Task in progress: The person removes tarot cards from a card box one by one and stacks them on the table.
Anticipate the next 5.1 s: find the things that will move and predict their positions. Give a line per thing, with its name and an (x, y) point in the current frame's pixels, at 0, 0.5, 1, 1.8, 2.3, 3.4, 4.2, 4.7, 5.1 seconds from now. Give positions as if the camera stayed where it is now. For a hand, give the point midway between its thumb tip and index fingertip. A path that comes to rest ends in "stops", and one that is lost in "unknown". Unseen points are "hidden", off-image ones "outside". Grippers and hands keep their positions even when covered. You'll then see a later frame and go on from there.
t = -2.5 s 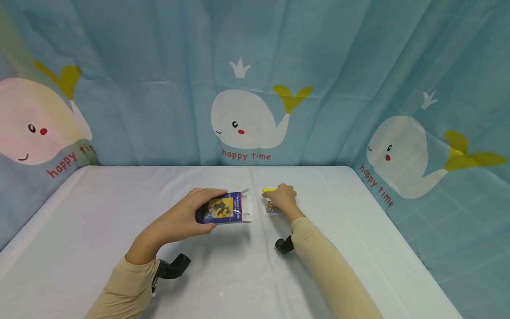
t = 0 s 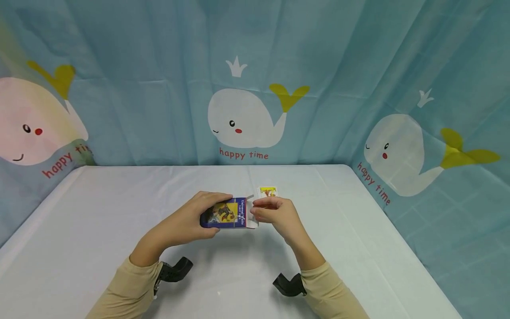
yellow tarot card with red-robed figure: hidden hidden hidden (252, 214) (255, 213) (262, 217) (266, 221) stops
right hand: (247, 208) (245, 210) (245, 211) (253, 208) (263, 202) (276, 209) (264, 204) (259, 209) (260, 211)

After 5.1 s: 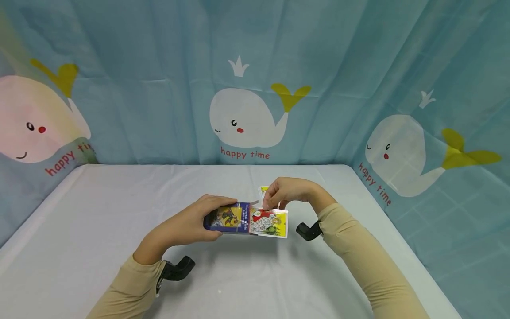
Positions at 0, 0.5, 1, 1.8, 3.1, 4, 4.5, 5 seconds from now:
yellow tarot card with red-robed figure: (269, 222) (280, 217) (279, 193) (273, 195) (272, 198) stops
right hand: (261, 210) (277, 207) (281, 189) (278, 192) (276, 198) stops

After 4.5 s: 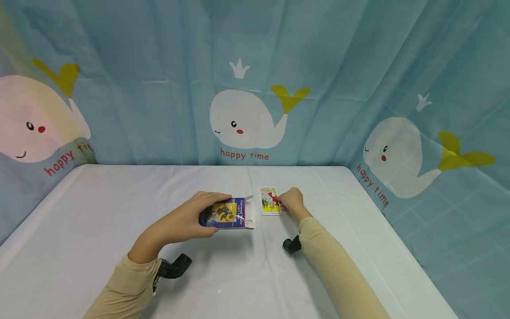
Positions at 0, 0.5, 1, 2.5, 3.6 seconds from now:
purple tarot card box: (223, 213) (223, 212) (222, 210) (207, 196) (200, 196)
left hand: (218, 215) (218, 215) (217, 212) (202, 199) (192, 198)

